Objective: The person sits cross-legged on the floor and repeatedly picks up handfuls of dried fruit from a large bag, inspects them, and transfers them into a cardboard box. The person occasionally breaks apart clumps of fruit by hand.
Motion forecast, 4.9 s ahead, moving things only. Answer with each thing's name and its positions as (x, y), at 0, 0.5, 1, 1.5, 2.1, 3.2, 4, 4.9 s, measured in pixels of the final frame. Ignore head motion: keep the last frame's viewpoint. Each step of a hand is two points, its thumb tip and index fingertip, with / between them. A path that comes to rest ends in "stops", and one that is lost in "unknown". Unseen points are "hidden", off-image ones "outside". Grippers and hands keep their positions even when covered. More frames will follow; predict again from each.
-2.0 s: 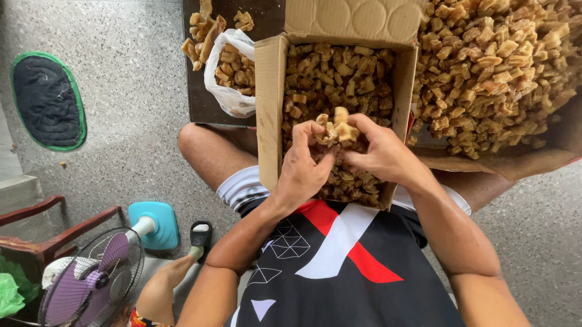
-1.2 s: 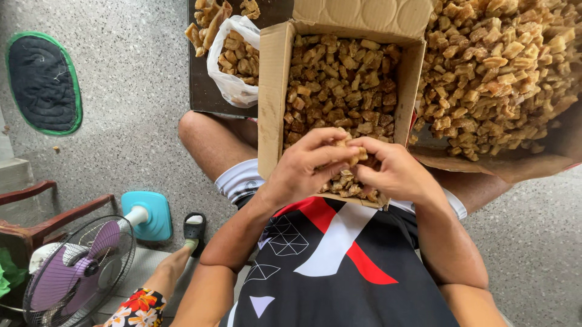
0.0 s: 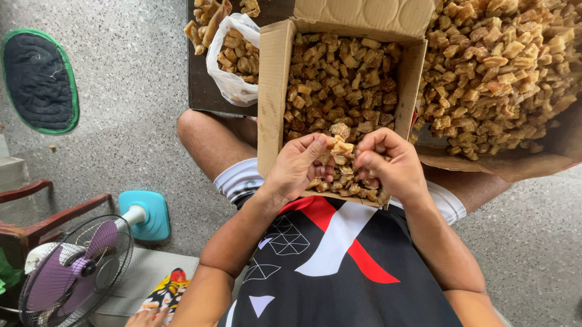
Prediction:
handful of dried fruit pieces: (342, 149) (344, 153) (359, 155) (361, 165) (355, 162) (338, 167) hidden (348, 159)
left hand: (321, 138)/(334, 145) (333, 153)/(339, 140) (316, 137)/(328, 143) (345, 159)/(355, 152) (343, 175)/(345, 140) (281, 137)/(327, 117) (329, 157)/(324, 121) (340, 171)/(345, 151)
right hand: (361, 152)/(361, 148) (344, 165)/(351, 152) (372, 166)/(376, 142) (361, 172)/(358, 151) (369, 161)/(368, 149) (322, 183)/(325, 157) (333, 162)/(351, 108) (356, 168)/(353, 154)

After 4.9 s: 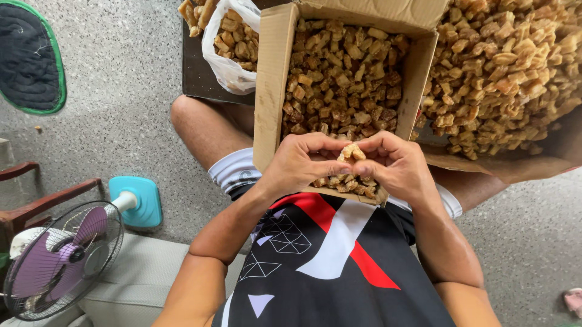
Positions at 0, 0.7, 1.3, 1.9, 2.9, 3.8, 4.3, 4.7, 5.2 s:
handful of dried fruit pieces: (352, 154) (357, 153) (535, 90) hidden hidden hidden hidden hidden hidden
handful of dried fruit pieces: hidden hidden hidden hidden (345, 143) (353, 141) (421, 128) hidden hidden
left hand: (344, 166)/(350, 146) (344, 167)/(353, 130) (322, 148)/(325, 125) (333, 131)/(332, 103) (319, 128)/(330, 120) (304, 131)/(323, 119) (319, 141)/(337, 132) (335, 155)/(335, 124) (336, 154)/(332, 135)
right hand: (360, 164)/(358, 150) (367, 137)/(355, 150) (535, 100)/(556, 82) (341, 127)/(344, 91) (380, 118)/(352, 112) (394, 122)/(364, 117) (437, 111)/(426, 98) (466, 75)/(488, 45) (336, 79)/(353, 53)

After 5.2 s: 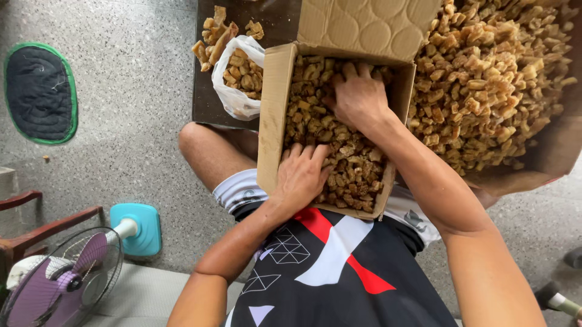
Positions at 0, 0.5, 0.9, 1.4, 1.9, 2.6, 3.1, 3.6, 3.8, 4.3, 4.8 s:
handful of dried fruit pieces: hidden hidden (332, 140) (341, 149) (337, 149) (435, 116) hidden hidden hidden hidden hidden
handful of dried fruit pieces: hidden hidden hidden hidden hidden hidden hidden hidden (342, 137) (351, 149) (344, 149)
left hand: (330, 168)/(326, 151) (329, 150)/(327, 140) (331, 145)/(329, 129) (322, 144)/(331, 128) (311, 142)/(330, 130) (303, 149)/(313, 135) (326, 182)/(328, 159) (309, 189)/(317, 177) (315, 170)/(321, 164) (319, 149)/(326, 130) (346, 178)/(342, 147)
right hand: (327, 102)/(342, 79) (334, 117)/(345, 97) (336, 139)/(334, 125) (368, 140)/(351, 127) (372, 135)/(355, 126) (434, 114)/(442, 100) (353, 200)/(347, 159) (327, 150)/(329, 119) (336, 147)/(332, 124) (367, 136)/(344, 124) (364, 133)/(338, 125)

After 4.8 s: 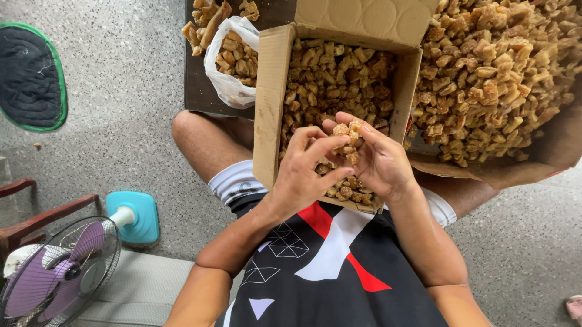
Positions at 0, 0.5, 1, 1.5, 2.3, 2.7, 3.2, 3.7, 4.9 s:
handful of dried fruit pieces: (346, 142) (347, 147) (348, 150) (344, 155) hidden hidden hidden hidden hidden
handful of dried fruit pieces: hidden hidden hidden hidden hidden (333, 155) (350, 150) (355, 152) hidden
left hand: (348, 173)/(345, 140) (315, 143)/(332, 133) (335, 162)/(338, 144) (327, 147)/(332, 141) (322, 162)/(324, 147) (332, 163)/(326, 155) (341, 158)/(347, 133) (345, 164)/(359, 151) (325, 163)/(326, 145)
right hand: (368, 125)/(341, 116) (380, 133)/(361, 129) (343, 155)/(344, 141) (354, 150)/(340, 146) (467, 108)/(487, 83) (334, 140)/(334, 122) (377, 143)/(364, 134) (360, 137)/(334, 135) (315, 93)/(315, 59)

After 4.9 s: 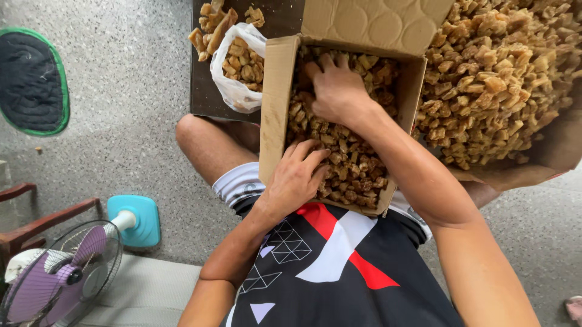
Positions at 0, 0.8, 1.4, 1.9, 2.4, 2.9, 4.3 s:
handful of dried fruit pieces: hidden (342, 157) (344, 163) (348, 172) (341, 164) stops
left hand: (326, 168)/(327, 150) (325, 146)/(335, 131) (328, 165)/(340, 143) (336, 175)/(340, 163) (336, 170)/(329, 160) (327, 161)/(338, 155) (321, 156)/(332, 148)
right hand: (314, 100)/(313, 66) (341, 176)/(336, 141) (367, 164)/(345, 143) (368, 156)/(341, 152) (351, 166)/(348, 156) (353, 160)/(341, 156) (364, 164)/(345, 176)

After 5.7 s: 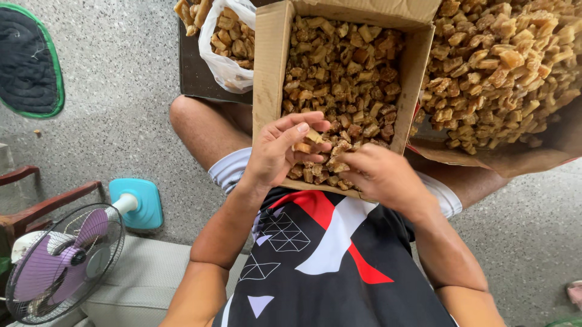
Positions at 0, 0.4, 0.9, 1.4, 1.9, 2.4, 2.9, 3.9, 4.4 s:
handful of dried fruit pieces: (326, 149) (340, 164) (346, 167) (346, 162) (357, 150) hidden hidden hidden hidden
left hand: (301, 127)/(316, 117) (327, 159)/(336, 144) (341, 169)/(340, 162) (343, 165)/(340, 159) (338, 180)/(351, 147) (341, 166)/(345, 129) (336, 142)/(333, 133) (330, 144)/(336, 125) (325, 133)/(342, 127)
right hand: (345, 177)/(342, 159) (348, 173)/(349, 155) (354, 178)/(355, 151) (353, 164)/(349, 156) (374, 129)/(360, 127) (452, 100)/(438, 80) (349, 99)/(365, 68) (349, 156)/(340, 131) (374, 137)/(359, 116)

